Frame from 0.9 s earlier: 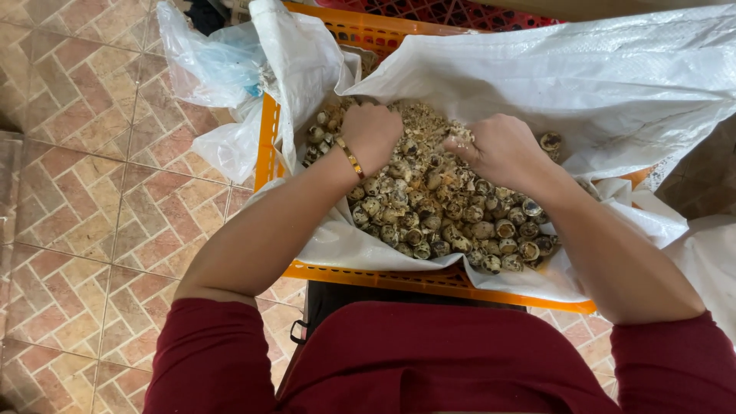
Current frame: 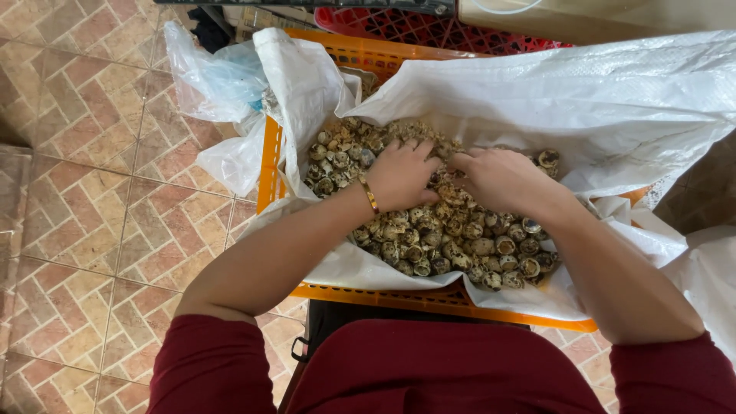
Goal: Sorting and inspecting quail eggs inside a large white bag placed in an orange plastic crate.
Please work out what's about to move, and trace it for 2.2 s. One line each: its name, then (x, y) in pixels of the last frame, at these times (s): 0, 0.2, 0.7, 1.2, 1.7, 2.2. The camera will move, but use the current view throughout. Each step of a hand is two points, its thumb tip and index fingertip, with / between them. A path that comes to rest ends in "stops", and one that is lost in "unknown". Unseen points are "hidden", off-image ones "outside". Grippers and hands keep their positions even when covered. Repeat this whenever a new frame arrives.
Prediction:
left hand: (444, 195)/(441, 160) (431, 191)/(426, 160) (429, 164)/(427, 135) (452, 168)/(440, 173) (444, 210)/(450, 191) (438, 199)/(440, 195)
right hand: (460, 182)/(455, 168) (458, 184)/(459, 172) (462, 160)/(453, 133) (467, 158)/(437, 120) (461, 146)/(451, 125) (467, 133)/(465, 85)

